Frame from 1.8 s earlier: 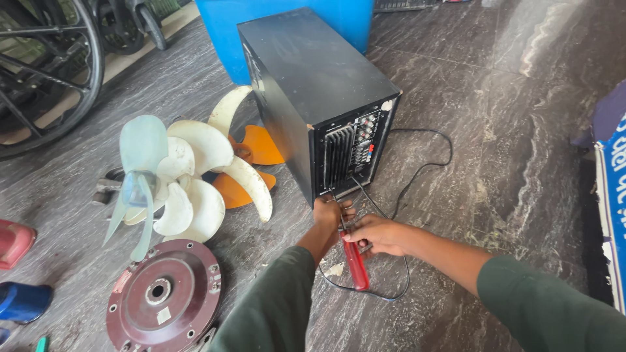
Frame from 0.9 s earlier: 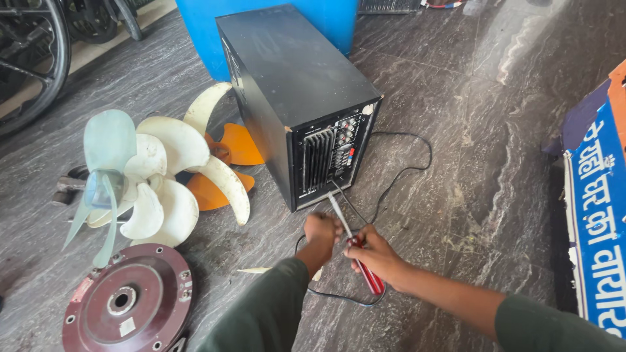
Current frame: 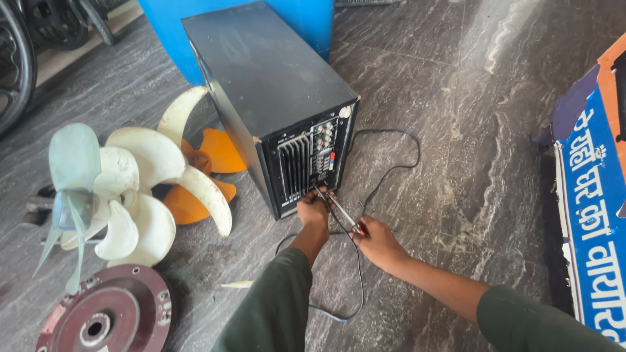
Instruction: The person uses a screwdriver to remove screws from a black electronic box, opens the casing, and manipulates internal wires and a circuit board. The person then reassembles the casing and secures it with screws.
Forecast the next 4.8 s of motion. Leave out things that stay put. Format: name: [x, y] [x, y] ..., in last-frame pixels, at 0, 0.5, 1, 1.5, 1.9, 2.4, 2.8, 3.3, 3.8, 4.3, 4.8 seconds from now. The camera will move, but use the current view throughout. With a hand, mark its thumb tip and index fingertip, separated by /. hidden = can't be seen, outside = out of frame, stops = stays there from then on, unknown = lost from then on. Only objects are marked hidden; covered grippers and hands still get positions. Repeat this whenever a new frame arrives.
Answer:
red-handled screwdriver: [358, 228] [355, 224] [364, 239] [358, 221] [362, 224] [377, 275] [369, 302] stops
black rear panel with green circuit board: [308, 161] [308, 161] [308, 161] [308, 161] [308, 160] [314, 164] [313, 162] [315, 180] [338, 240] [330, 256] [322, 256]
left hand: [323, 195]/[328, 186] [324, 191]/[326, 187] [323, 187]/[327, 185] [322, 186]/[326, 185] [325, 181]/[329, 183] [327, 203]/[338, 201] [318, 198]/[318, 192] [303, 199]/[289, 193] [299, 223]/[297, 219] [303, 210]/[293, 195] [299, 194]/[294, 189]
right hand: [353, 234]/[358, 233] [349, 232]/[353, 232] [357, 234]/[350, 228] [353, 231]/[354, 229] [358, 229]/[359, 219] [363, 254]/[373, 252] [320, 152]/[367, 105] [330, 181]/[371, 157] [374, 257]/[372, 229] [350, 243]/[352, 239] [342, 242]/[349, 235]

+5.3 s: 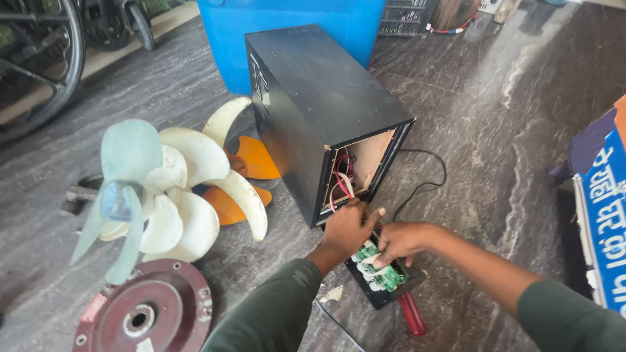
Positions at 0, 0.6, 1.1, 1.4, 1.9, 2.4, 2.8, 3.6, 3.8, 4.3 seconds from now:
black rear panel with green circuit board: [377, 266] [368, 271] [367, 269] [365, 267] [362, 272] [357, 274] stops
red wire with white connector: [341, 183] [341, 183] [341, 183] [341, 183] [341, 183] [347, 204] [354, 221] [352, 227] [354, 226] [364, 232]
left hand: [379, 214]/[364, 217] [347, 229]/[335, 228] [350, 224]/[336, 217] [348, 227]/[348, 207] [333, 235]/[332, 211] [328, 241]/[326, 221] [332, 243]/[331, 215] [331, 251]/[342, 201] [309, 232]/[340, 203] [328, 209]/[333, 193]
right hand: [375, 267]/[388, 261] [372, 283]/[371, 273] [392, 254]/[372, 244] [386, 256]/[373, 236] [359, 261]/[351, 250] [352, 219]/[345, 205] [344, 231]/[338, 219] [349, 229]/[349, 225] [356, 232]/[350, 224] [372, 240]/[364, 227]

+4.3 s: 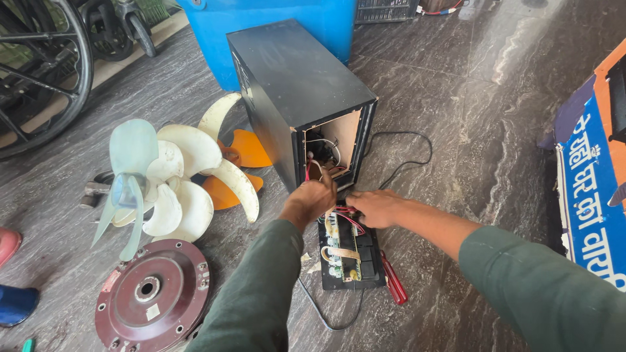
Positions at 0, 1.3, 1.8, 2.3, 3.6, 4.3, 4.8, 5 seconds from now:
red wire with white connector: [345, 208] [357, 194] [346, 177] [352, 186] [420, 211] [414, 208] [415, 207] [409, 211]
left hand: [322, 194]/[326, 179] [307, 222]/[334, 198] [328, 198]/[325, 199] [328, 206]/[332, 195] [325, 222]/[336, 207] [359, 217]/[357, 214] [351, 222]/[358, 213] [357, 225]/[363, 217]
right hand: [363, 220]/[356, 208] [374, 196]/[372, 192] [357, 199]/[350, 187] [350, 187]/[353, 191] [423, 215]/[428, 204] [387, 232]/[381, 227] [384, 227]/[369, 214] [384, 227]/[374, 215]

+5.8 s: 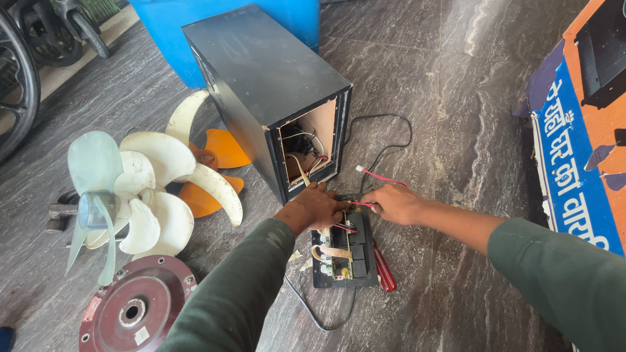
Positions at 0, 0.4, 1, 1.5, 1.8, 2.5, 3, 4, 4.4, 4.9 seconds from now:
black rear panel with green circuit board: [343, 247] [343, 248] [342, 248] [342, 247] [342, 247] [344, 248] [342, 245] [343, 242] [359, 225] [353, 233]
red wire with white connector: [391, 181] [391, 184] [393, 179] [396, 183] [396, 186] [391, 174] [364, 206] [372, 228] [372, 209] [374, 219]
left hand: [341, 216]/[348, 207] [340, 217]/[351, 206] [341, 218]/[352, 201] [340, 214]/[348, 202] [341, 215]/[350, 201] [338, 223]/[342, 202] [338, 215]/[340, 204] [325, 215]/[327, 202] [331, 216]/[328, 174] [326, 222]/[334, 185]
right hand: [375, 208]/[363, 202] [374, 208]/[360, 201] [380, 212]/[362, 208] [378, 211]/[362, 207] [378, 210]/[362, 206] [384, 214]/[364, 205] [370, 210]/[364, 201] [360, 219]/[358, 220] [368, 196]/[369, 193] [358, 201]/[357, 194]

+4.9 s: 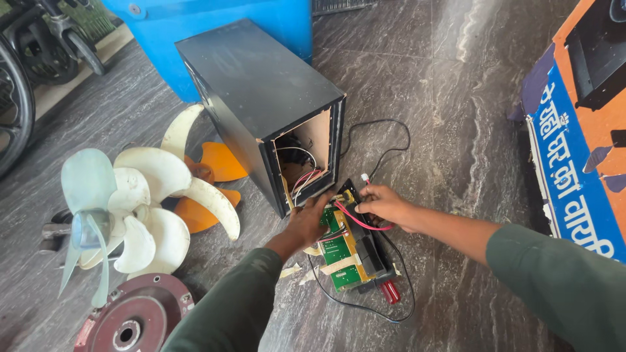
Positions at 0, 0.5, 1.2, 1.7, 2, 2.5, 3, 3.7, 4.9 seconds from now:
black rear panel with green circuit board: [354, 242] [358, 240] [358, 241] [357, 241] [366, 239] [365, 239] [365, 241] [364, 233] [358, 237]
red wire with white connector: [375, 228] [377, 207] stops
left hand: [326, 231]/[333, 193] [328, 229]/[334, 192] [332, 229]/[335, 193] [331, 230]/[332, 194] [336, 221]/[334, 208] [336, 231]/[331, 218] [333, 213]/[324, 199] [322, 209]/[322, 223] [334, 206]/[323, 211]
right hand: [358, 208]/[356, 201] [358, 202]/[360, 193] [359, 201]/[358, 189] [354, 195]/[362, 192] [362, 197]/[372, 194] [363, 203]/[373, 183] [339, 212]/[336, 214] [343, 197]/[343, 201] [360, 214]/[361, 201]

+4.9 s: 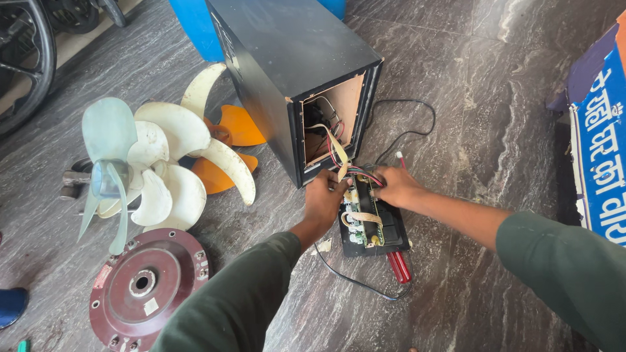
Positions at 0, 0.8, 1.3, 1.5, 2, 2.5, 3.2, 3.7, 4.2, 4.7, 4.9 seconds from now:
black rear panel with green circuit board: [372, 215] [370, 212] [368, 214] [367, 215] [366, 215] [363, 204] [367, 178] [357, 197] stops
left hand: [351, 181]/[339, 185] [342, 183]/[338, 197] [339, 188]/[337, 183] [340, 189]/[335, 183] [338, 179]/[337, 176] [324, 187]/[329, 201] [344, 167]/[343, 175] [344, 185]/[324, 192] [346, 171]/[316, 163] [347, 172]/[312, 161] [336, 176]/[316, 162]
right hand: [376, 192]/[378, 180] [366, 182]/[368, 152] [356, 176]/[362, 170] [348, 202]/[366, 182] [357, 203]/[364, 191] [359, 187]/[360, 179] [384, 159]/[377, 143] [381, 191]/[374, 178] [379, 191]/[380, 169] [360, 187]/[360, 151] [361, 186]/[357, 154]

